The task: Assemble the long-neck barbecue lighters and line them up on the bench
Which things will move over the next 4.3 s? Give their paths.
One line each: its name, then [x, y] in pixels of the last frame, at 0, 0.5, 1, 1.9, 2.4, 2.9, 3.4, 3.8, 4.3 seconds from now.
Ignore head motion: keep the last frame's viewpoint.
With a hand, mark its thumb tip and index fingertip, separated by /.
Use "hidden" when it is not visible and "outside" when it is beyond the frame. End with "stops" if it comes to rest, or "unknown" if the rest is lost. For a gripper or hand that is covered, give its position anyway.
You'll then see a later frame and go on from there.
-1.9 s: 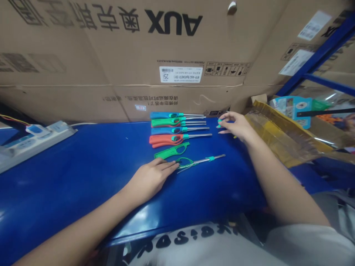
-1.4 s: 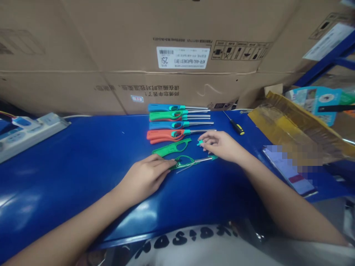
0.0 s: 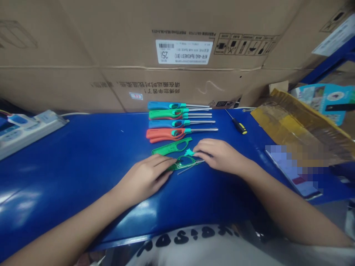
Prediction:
green long-neck lighter body: [185, 163] [182, 164] [181, 166] [186, 164] [187, 164] [188, 166] [184, 168] [181, 169] [181, 169]
small teal trigger piece: [189, 153] [184, 161] [182, 165] [185, 166] [184, 166] [184, 167] hidden hidden hidden
small clear gas cartridge: hidden hidden hidden hidden hidden [239, 107] [211, 131] [176, 161] [177, 161]
left hand: [171, 172]/[179, 163] [171, 171]/[179, 163] [172, 173]/[180, 165] [167, 175]/[185, 165] [162, 172]/[183, 164] [170, 172]/[184, 161] [178, 173]/[182, 166] [174, 163]/[174, 162] [175, 163]/[175, 163]
right hand: [196, 154]/[194, 156] [190, 161]/[190, 164] [190, 165]/[191, 168] [210, 135]/[206, 132] [240, 114]/[243, 110] [236, 108]/[236, 107] [177, 178]/[175, 174] [200, 161]/[202, 162] [198, 164]/[205, 166]

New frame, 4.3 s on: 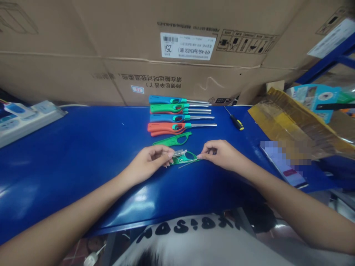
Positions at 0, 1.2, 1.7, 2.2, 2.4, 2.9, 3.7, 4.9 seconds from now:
right hand: [197, 156]/[204, 159] [185, 168]/[185, 168] [186, 158]/[184, 158] [186, 157]/[184, 158] [186, 157]/[185, 159] [186, 158]/[185, 159] [186, 158]/[185, 159] [187, 158]/[187, 162]

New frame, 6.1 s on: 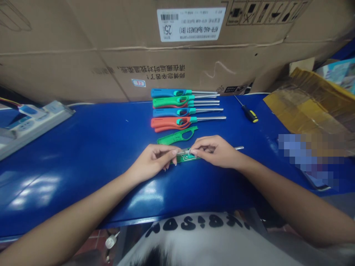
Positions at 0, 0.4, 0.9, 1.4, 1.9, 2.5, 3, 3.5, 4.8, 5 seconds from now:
small clear gas cartridge: [181, 152] [182, 152] [182, 151] [183, 151] [183, 151] [183, 151] [175, 161] stops
left hand: [180, 152]/[184, 153] [181, 152]/[185, 152] [181, 153]/[185, 153] [182, 153]/[185, 153] [182, 152]/[185, 153] [182, 152]/[183, 157] [172, 159]/[173, 160] [175, 161]/[180, 159] [172, 160]/[173, 159] [172, 161]/[174, 159]
right hand: [192, 153]/[191, 155] [193, 152]/[192, 153] [192, 152]/[192, 153] [191, 150]/[192, 152] [191, 150]/[192, 152] [192, 151]/[192, 152] [192, 148]/[191, 149] [194, 148]/[189, 148] [193, 166]/[179, 159] [193, 165]/[180, 158]

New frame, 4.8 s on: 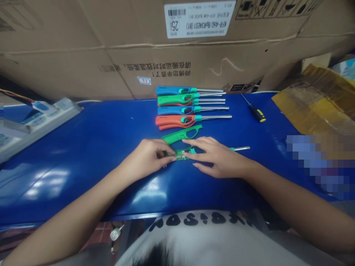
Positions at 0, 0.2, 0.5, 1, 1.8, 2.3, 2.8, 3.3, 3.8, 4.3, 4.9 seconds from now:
green long-neck lighter body: [187, 155] [188, 155] [188, 154] [192, 152] stops
green lighter cover shell: [182, 134] [182, 134] [182, 134] [182, 134] [182, 134] [182, 134] [182, 134] [182, 134] [182, 134] [188, 136] [188, 141]
left hand: [176, 158]/[176, 157] [176, 158]/[178, 157] [175, 158]/[178, 155] [175, 158]/[176, 155] [175, 157]/[176, 151] [185, 167]/[196, 155] [185, 166]/[195, 155] [183, 162]/[192, 156] [182, 161]/[193, 154] [172, 146]/[178, 138] [175, 151]/[181, 140]
right hand: [197, 164]/[183, 157] [196, 163]/[183, 156] [197, 159]/[185, 151] [211, 151]/[215, 149] [204, 150]/[205, 153] [204, 152]/[202, 156] [205, 150]/[200, 154] [205, 150]/[201, 154] [208, 145]/[197, 144] [210, 138]/[207, 139] [203, 141]/[199, 133]

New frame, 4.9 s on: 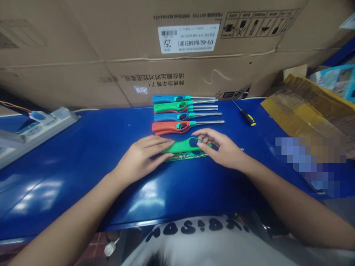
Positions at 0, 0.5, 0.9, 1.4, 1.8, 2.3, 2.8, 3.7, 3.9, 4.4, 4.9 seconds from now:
green long-neck lighter body: [187, 156] [187, 156] [187, 155] [188, 156] [186, 155] [187, 152] [187, 155] [186, 160] [184, 160] [183, 145] [185, 151]
green lighter cover shell: [183, 146] [183, 153] [183, 153] [184, 154] [183, 153] [185, 152] [185, 154] [184, 159] [182, 160] [178, 145] [180, 152]
small teal trigger piece: [190, 152] [190, 152] [190, 152] [191, 153] [191, 154] [191, 155] [191, 157] hidden hidden hidden [183, 150]
left hand: [171, 156]/[177, 146] [172, 162]/[176, 153] [173, 162]/[176, 154] [173, 162]/[175, 153] [173, 162]/[175, 152] [175, 158]/[175, 154] [181, 162]/[179, 151] [183, 168]/[184, 159] [183, 168]/[183, 162] [171, 154]/[171, 156] [176, 153]/[174, 165]
right hand: [198, 146]/[194, 138] [194, 157]/[189, 148] [195, 159]/[189, 150] [195, 160]/[191, 150] [194, 159]/[190, 149] [194, 154]/[198, 153] [194, 153]/[197, 153] [190, 165]/[187, 159] [188, 163]/[187, 160] [211, 139]/[209, 137] [204, 151]/[199, 151]

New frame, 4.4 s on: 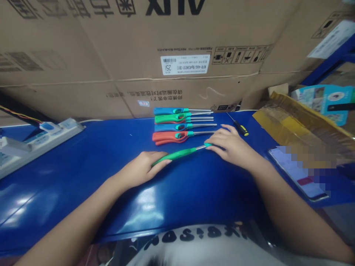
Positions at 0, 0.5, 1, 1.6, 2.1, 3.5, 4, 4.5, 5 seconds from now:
green long-neck lighter body: [182, 154] [183, 160] [184, 166] [184, 161] [201, 161] [201, 161] [201, 161] [201, 161] [193, 164]
green lighter cover shell: [177, 154] [179, 161] [180, 167] [180, 161] [197, 162] [197, 162] [197, 162] [197, 162] [191, 165]
small teal trigger piece: hidden [182, 159] [185, 160] [188, 161] [204, 160] [204, 160] [204, 160] [204, 160] hidden
black and yellow screwdriver: [241, 129] [241, 129] [241, 129] [236, 127] [204, 111] [202, 138] [202, 137] [201, 141] [199, 152]
left hand: [170, 162]/[170, 164] [175, 161]/[173, 173] [175, 172]/[171, 177] [173, 166]/[172, 160] [173, 174]/[178, 163] [180, 168]/[181, 154] [177, 164]/[178, 161] [178, 169]/[180, 157] [181, 178]/[189, 165]
right hand: [208, 148]/[206, 146] [201, 160]/[197, 160] [199, 164]/[194, 166] [227, 129]/[228, 125] [208, 115]/[204, 111] [204, 126]/[201, 134] [203, 127]/[201, 137] [202, 133]/[201, 138] [195, 149]/[195, 145]

